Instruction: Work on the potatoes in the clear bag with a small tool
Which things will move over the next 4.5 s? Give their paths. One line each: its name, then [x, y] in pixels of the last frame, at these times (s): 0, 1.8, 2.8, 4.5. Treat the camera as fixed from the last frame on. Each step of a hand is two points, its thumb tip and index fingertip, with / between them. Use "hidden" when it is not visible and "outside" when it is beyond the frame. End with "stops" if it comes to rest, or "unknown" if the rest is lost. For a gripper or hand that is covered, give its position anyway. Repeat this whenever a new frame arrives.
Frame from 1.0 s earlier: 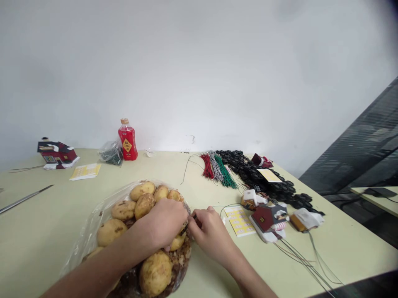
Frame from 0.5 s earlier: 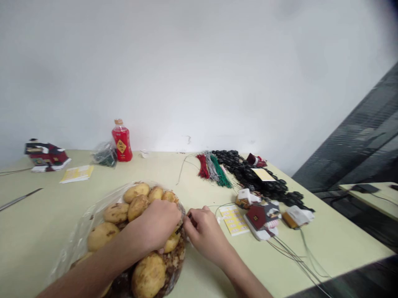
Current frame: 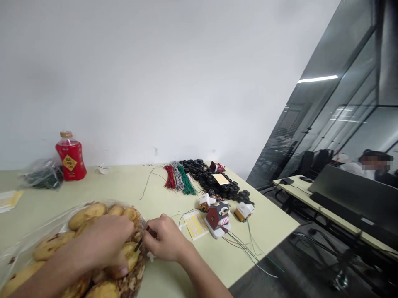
yellow potato with a gouged hollow: [129, 255] [127, 270] [127, 270] [132, 259]
small thin black metal tool: [139, 243] [163, 226] [140, 242] [138, 244]
left hand: [118, 268]/[117, 250] [131, 197]/[124, 206] [125, 227]/[124, 224] [118, 279]/[120, 253]
right hand: [142, 238]/[151, 241] [159, 214]/[157, 229] [140, 229]/[139, 247] [139, 232]/[137, 247]

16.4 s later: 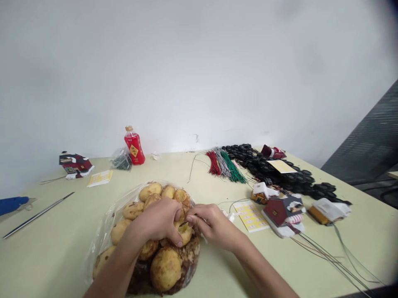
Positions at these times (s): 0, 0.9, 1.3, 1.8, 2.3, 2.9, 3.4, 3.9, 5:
left hand: [177, 248]/[174, 225] [176, 248]/[175, 225] [175, 244]/[178, 226] [182, 249]/[180, 228] [181, 252]/[178, 232] [183, 250]/[178, 231] [185, 248]/[180, 229] [186, 245]/[181, 231] [186, 245]/[182, 233]
right hand: [185, 219]/[187, 231] [185, 220]/[185, 232] [184, 220]/[185, 232] [190, 225]/[187, 236] [198, 216]/[190, 227] [186, 225]/[187, 229] [189, 228]/[191, 233] [195, 228]/[193, 233] [204, 227]/[199, 239]

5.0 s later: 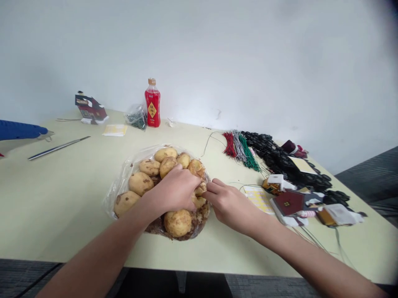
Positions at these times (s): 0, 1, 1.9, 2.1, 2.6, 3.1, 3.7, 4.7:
right hand: [214, 196]/[206, 205] [212, 200]/[204, 206] [212, 199]/[206, 205] [213, 196]/[209, 206] [211, 204]/[206, 210] [207, 201]/[202, 209] [209, 204]/[203, 207] [213, 205]/[207, 207]

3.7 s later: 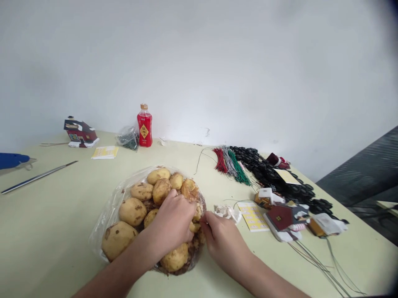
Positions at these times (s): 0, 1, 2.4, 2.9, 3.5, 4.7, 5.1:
yellow potato with a gouged hollow: [195, 222] [195, 222] [194, 221] [190, 220] hidden [192, 219] [190, 215]
small thin black metal tool: [199, 223] [199, 221] [200, 220] [195, 219] [193, 211] [200, 214] [204, 210]
right hand: [206, 226]/[200, 231] [210, 227]/[204, 230] [211, 222]/[207, 230] [201, 221]/[200, 225] [194, 209]/[192, 205] [206, 212]/[200, 216] [211, 209]/[207, 219]

